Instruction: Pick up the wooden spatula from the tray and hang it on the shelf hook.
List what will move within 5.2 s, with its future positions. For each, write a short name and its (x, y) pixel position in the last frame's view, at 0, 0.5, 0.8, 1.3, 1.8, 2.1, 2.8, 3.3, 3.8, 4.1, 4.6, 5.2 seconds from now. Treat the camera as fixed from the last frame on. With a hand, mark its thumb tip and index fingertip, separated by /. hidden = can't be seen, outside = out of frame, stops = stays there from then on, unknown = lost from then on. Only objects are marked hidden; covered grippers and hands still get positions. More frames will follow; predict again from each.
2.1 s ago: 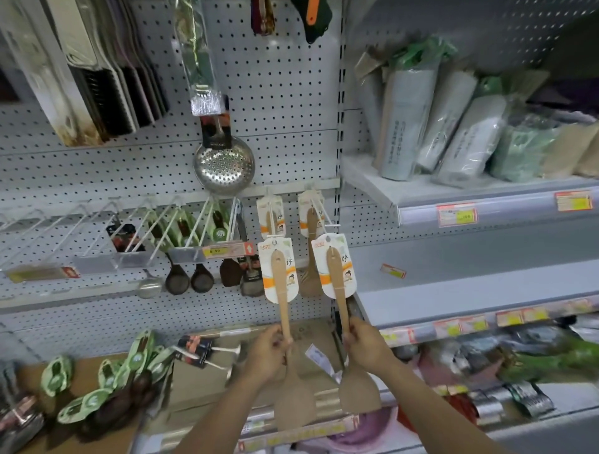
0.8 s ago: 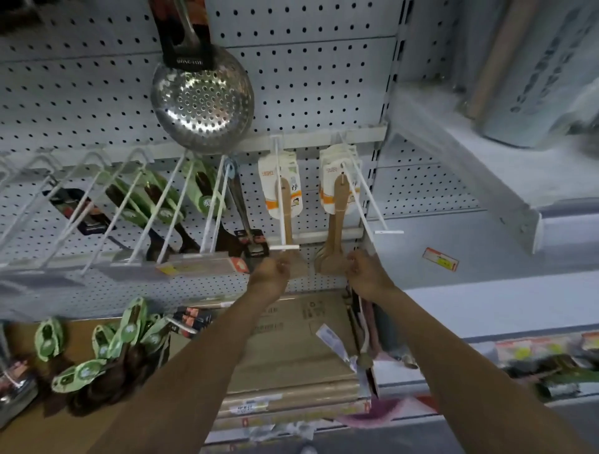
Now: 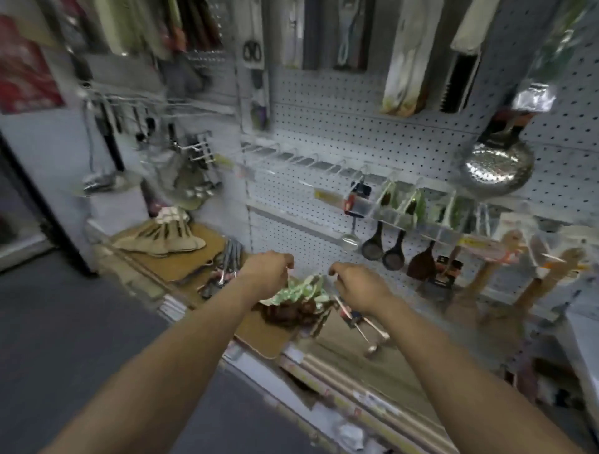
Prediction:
wooden spatula with card label: hidden hidden hidden hidden (163, 223) (166, 225) (143, 224) (88, 185) (47, 153) (94, 158) (226, 184) (428, 320)
wooden spatula with card label: hidden hidden hidden (188, 233) (188, 233) (189, 232) (159, 220) (119, 180) (93, 152) (130, 159) (270, 195) (518, 375)
left hand: (283, 268)/(289, 266) (81, 233)/(94, 230) (89, 228)/(98, 228) (127, 220)/(133, 220) (163, 228)/(167, 229) (173, 226)/(176, 231) (147, 228)/(146, 227) (92, 193)/(92, 192) (52, 166)/(53, 163) (100, 172)/(102, 170) (235, 199)/(232, 197) (425, 332)/(423, 330)
right hand: (338, 278)/(332, 273) (142, 229)/(141, 227) (139, 219)/(139, 218) (156, 215)/(156, 217) (179, 226)/(183, 227) (183, 233)/(188, 232) (156, 222)/(157, 220) (119, 187)/(120, 185) (92, 162)/(92, 156) (129, 172)/(130, 170) (258, 211)/(263, 214) (492, 390)/(497, 398)

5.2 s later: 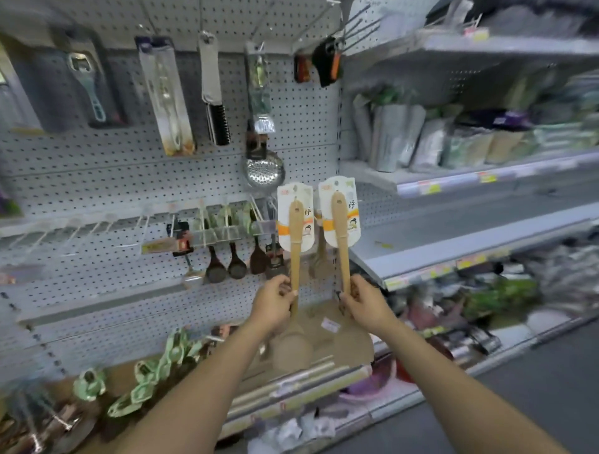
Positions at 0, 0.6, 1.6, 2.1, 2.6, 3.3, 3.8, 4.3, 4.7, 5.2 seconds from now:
wooden spatula with card label: (295, 281) (328, 291) (327, 284) (316, 267) (297, 245) stops
wooden spatula with card label: (345, 274) (362, 282) (362, 275) (347, 261) (328, 244) (324, 237) stops
left hand: (296, 292)/(295, 291) (329, 300)/(329, 297) (326, 292)/(328, 288) (315, 276)/(319, 272) (300, 264)/(298, 262) (248, 299)/(247, 294) outside outside outside outside
right hand: (342, 292)/(346, 294) (366, 291)/(367, 291) (369, 284)/(371, 284) (350, 266)/(353, 269) (335, 260)/(334, 261) (279, 283)/(273, 283) outside outside outside outside

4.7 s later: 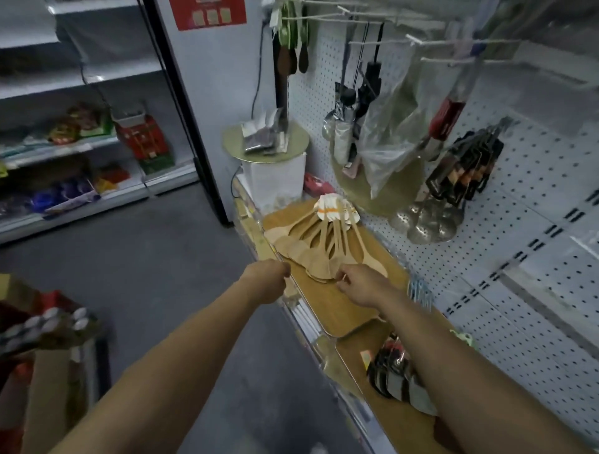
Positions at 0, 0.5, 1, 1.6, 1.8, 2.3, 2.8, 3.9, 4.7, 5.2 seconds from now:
wooden spatula with card label: hidden (338, 224) (344, 235) (322, 227) (312, 229) (297, 237) (244, 219) hidden hidden hidden
wooden spatula with card label: (361, 245) (361, 245) (362, 241) (358, 245) (358, 247) (340, 247) (300, 209) hidden hidden hidden
left hand: (281, 274)/(287, 270) (321, 243)/(324, 243) (346, 240)/(346, 243) (323, 235)/(323, 234) (311, 239)/(312, 235) (296, 249)/(296, 246) (247, 238)/(245, 233) unknown
right hand: (338, 280)/(337, 278) (349, 247)/(351, 250) (355, 252)/(363, 244) (359, 253)/(361, 253) (354, 252)/(358, 252) (336, 258)/(340, 259) (291, 242)/(294, 238) unknown

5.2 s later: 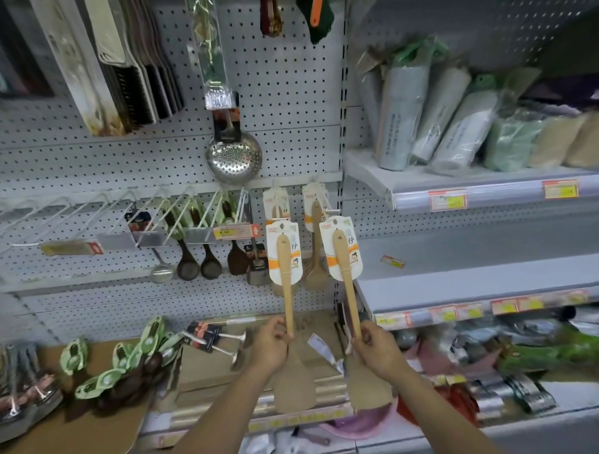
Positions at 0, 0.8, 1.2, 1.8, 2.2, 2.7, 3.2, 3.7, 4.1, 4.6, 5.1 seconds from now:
wooden spatula with card label: (289, 316) (285, 313) (285, 305) (282, 278) (280, 259) (282, 247) stops
wooden spatula with card label: (353, 311) (343, 306) (340, 303) (328, 272) (322, 258) (317, 246) stops
left hand: (288, 338)/(291, 330) (287, 332)/(285, 323) (285, 323)/(288, 313) (281, 297)/(285, 289) (280, 278)/(284, 274) (274, 288)/(281, 285) (159, 332)/(167, 322) outside outside outside outside
right hand: (355, 339)/(361, 342) (343, 333)/(346, 335) (339, 332)/(342, 334) (325, 294)/(328, 300) (323, 285)/(323, 285) (318, 286)/(313, 284) (211, 314)/(207, 309) outside outside outside outside

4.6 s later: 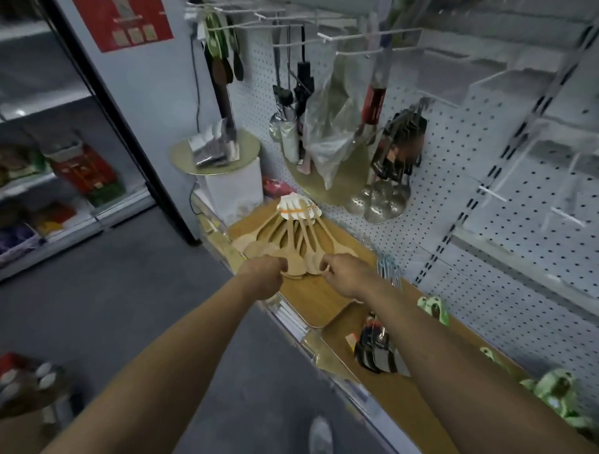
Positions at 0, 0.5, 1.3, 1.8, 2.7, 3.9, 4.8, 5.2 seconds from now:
wooden spatula with card label: (291, 239) (291, 239) (290, 232) (257, 223) (290, 202) hidden outside outside
wooden spatula with card label: (308, 240) (308, 240) (312, 235) (281, 217) (377, 196) hidden hidden hidden
left hand: (280, 271)/(286, 266) (278, 247)/(282, 246) (301, 227)/(302, 229) (258, 229)/(255, 226) (283, 224)/(288, 215) unknown
right hand: (324, 270)/(322, 268) (307, 242)/(308, 244) (309, 238)/(309, 237) (283, 227)/(285, 225) (360, 239)/(363, 235) unknown

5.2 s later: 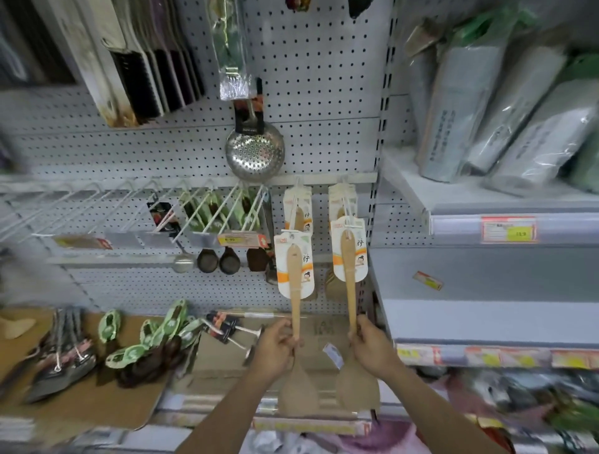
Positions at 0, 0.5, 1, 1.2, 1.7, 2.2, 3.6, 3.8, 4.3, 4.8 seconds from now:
wooden spatula with card label: (296, 323) (296, 287) (301, 252) (301, 252) (301, 252) hidden hidden hidden hidden hidden
wooden spatula with card label: (352, 314) (346, 285) (339, 251) (339, 251) (339, 251) hidden hidden hidden hidden hidden
left hand: (291, 341)/(296, 332) (290, 300)/(295, 293) (296, 305)/(304, 305) (276, 307)/(285, 306) (50, 330)/(64, 320) outside outside outside outside outside
right hand: (352, 331)/(353, 335) (343, 301)/(343, 299) (347, 318)/(344, 319) (317, 309)/(311, 309) (111, 312)/(108, 310) outside outside outside outside outside

